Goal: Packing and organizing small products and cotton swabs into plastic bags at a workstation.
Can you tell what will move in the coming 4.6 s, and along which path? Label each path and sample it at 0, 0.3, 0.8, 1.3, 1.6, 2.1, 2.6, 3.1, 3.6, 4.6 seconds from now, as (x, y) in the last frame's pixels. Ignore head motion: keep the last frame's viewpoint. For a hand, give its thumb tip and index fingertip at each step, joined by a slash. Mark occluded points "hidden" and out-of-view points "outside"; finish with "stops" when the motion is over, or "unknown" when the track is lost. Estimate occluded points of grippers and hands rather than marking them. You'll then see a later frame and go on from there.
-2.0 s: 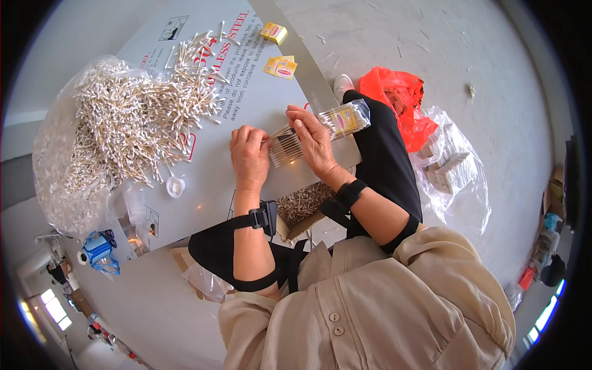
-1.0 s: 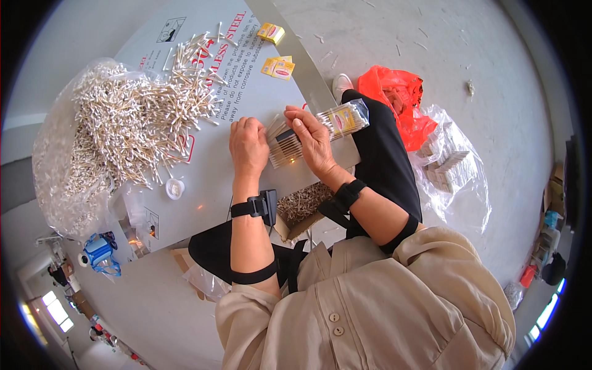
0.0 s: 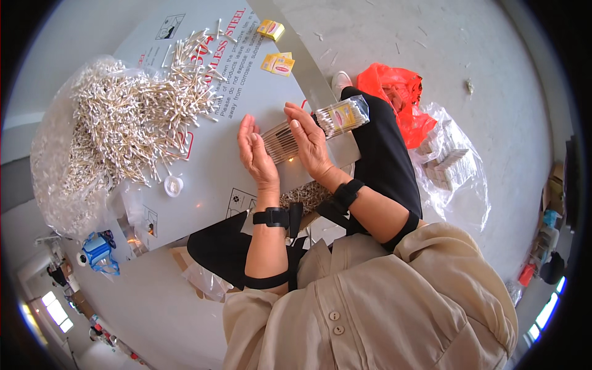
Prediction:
left hand: (252, 132)/(247, 116) (249, 151)/(238, 137) (277, 162)/(262, 143) (262, 136)/(261, 133) (265, 134)/(266, 130) (260, 140)/(258, 137) (279, 161)/(272, 144) (292, 153)/(270, 125) (251, 138)/(236, 122) (300, 159)/(275, 129)
right hand: (292, 121)/(286, 110) (314, 122)/(309, 117) (308, 155)/(311, 153) (306, 156)/(309, 158) (306, 157)/(309, 158) (305, 156)/(308, 158) (306, 155)/(309, 158) (306, 154)/(307, 155) (295, 118)/(289, 105) (308, 156)/(304, 141)

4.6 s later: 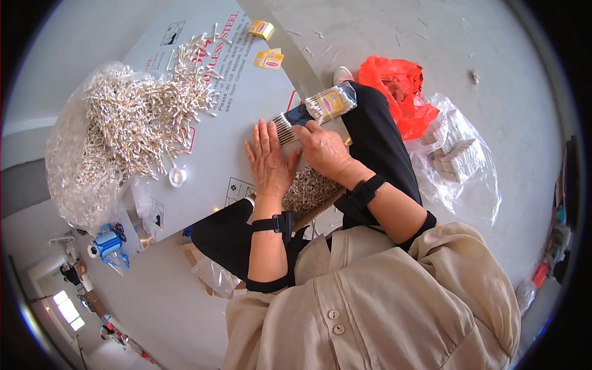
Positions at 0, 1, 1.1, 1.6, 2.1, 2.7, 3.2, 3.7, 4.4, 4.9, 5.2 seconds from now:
single cotton swab: hidden hidden hidden hidden hidden hidden hidden (245, 130) (218, 128) stops
single cotton swab: hidden hidden hidden hidden hidden hidden hidden hidden hidden (250, 115) (264, 125)
right hand: (303, 146)/(299, 132) (303, 146)/(305, 149) (300, 148)/(300, 151) (292, 150)/(291, 149) (299, 153)/(300, 155) (299, 160)/(297, 163) (296, 161)/(297, 164) (300, 161)/(298, 164) (299, 159)/(305, 162) stops

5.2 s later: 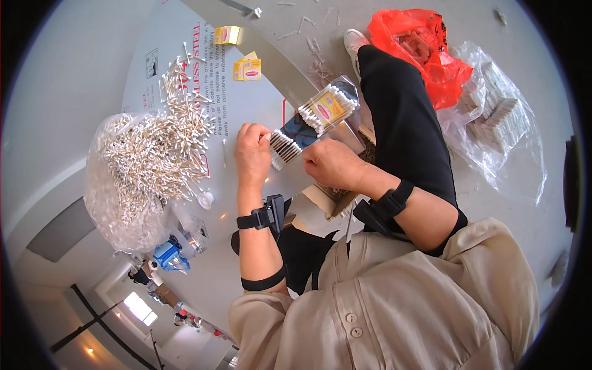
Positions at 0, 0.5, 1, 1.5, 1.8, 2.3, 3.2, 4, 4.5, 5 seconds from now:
single cotton swab: hidden hidden hidden hidden hidden hidden hidden (234, 135) (259, 120) (266, 137)
left hand: (265, 137)/(263, 134) (232, 153)/(230, 134) (242, 148)/(244, 127) (268, 152)/(263, 148) (273, 143)/(272, 144) (274, 144)/(272, 144) (229, 153)/(227, 153) (235, 133)/(232, 137) (255, 129)/(251, 128) (260, 139)/(257, 131)
right hand: (310, 164)/(316, 166) (278, 129)/(273, 111) (279, 126)/(273, 111) (297, 136)/(297, 130) (299, 153)/(300, 151) (299, 153)/(300, 152) (300, 152)/(301, 151) (300, 153)/(300, 152) (300, 154)/(301, 153) (301, 149)/(298, 146)

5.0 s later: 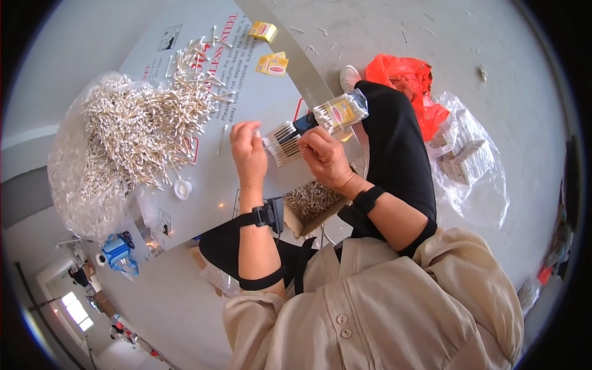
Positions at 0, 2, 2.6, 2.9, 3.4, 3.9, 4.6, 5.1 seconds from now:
row of cotton swabs: (282, 144) (294, 139) (294, 140) (294, 139) (294, 142) (294, 142) (297, 142) (296, 138)
single cotton swab: (269, 133) (281, 122) (281, 122) (281, 122) (281, 122) (281, 122) hidden hidden
left hand: (262, 134)/(261, 126) (306, 160)/(278, 132) (309, 159)/(278, 132) (308, 160)/(278, 132) (308, 159)/(278, 133) (309, 161)/(278, 134) (308, 159)/(279, 133) (307, 155)/(281, 130)
right hand: (303, 148)/(302, 145) (311, 147)/(310, 144) (310, 146)/(309, 141) (308, 145)/(308, 139) (304, 140)/(299, 126) (299, 131)/(295, 124) (305, 146)/(291, 133) (313, 150)/(295, 135)

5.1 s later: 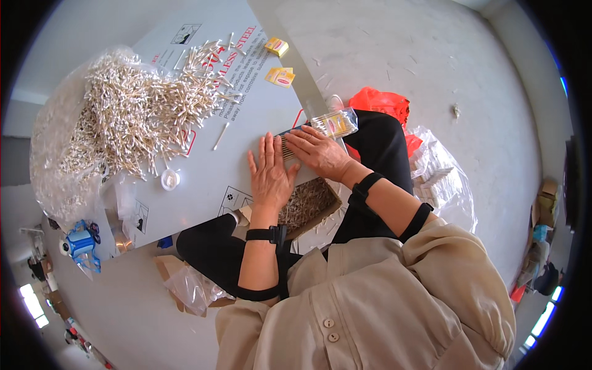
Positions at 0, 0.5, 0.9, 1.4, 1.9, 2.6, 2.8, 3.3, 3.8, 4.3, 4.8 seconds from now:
row of cotton swabs: (289, 146) (304, 138) (307, 138) (309, 137) (309, 136) (309, 135) (309, 134) hidden hidden hidden hidden
left hand: (296, 164)/(276, 137) (309, 159)/(289, 130) (315, 157)/(297, 128) (317, 155)/(298, 122) unknown
right hand: (303, 159)/(288, 143) (323, 143)/(314, 120) (328, 137)/(326, 113) (334, 127)/(334, 106) (335, 121)/(332, 106) (347, 118)/(345, 111) (341, 117)/(341, 111) (334, 121)/(337, 111) (333, 123)/(336, 113) (333, 121)/(336, 115) (324, 123)/(328, 117)

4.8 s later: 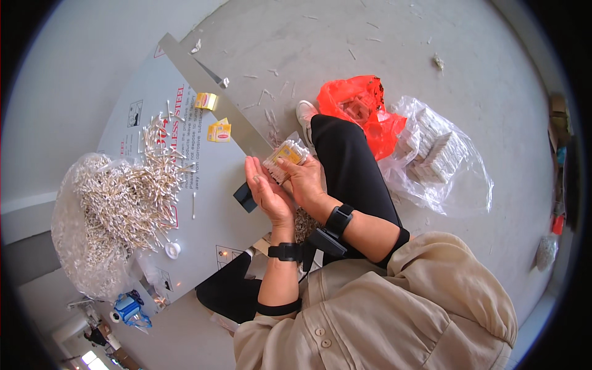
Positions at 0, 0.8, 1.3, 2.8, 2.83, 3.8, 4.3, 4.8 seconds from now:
left hand: (254, 177)/(247, 159) (274, 186)/(264, 169) (262, 174)/(253, 159) (241, 171)/(252, 160) (239, 172)/(252, 161) (237, 173)/(250, 160) (258, 174)/(250, 156) (272, 179)/(261, 165)
right hand: (277, 159)/(281, 149) (290, 151)/(291, 138) (287, 151)/(288, 140) (274, 160)/(277, 140) (271, 165)/(274, 142) (293, 137)/(282, 130) (307, 126)/(293, 122) (306, 127)/(293, 125)

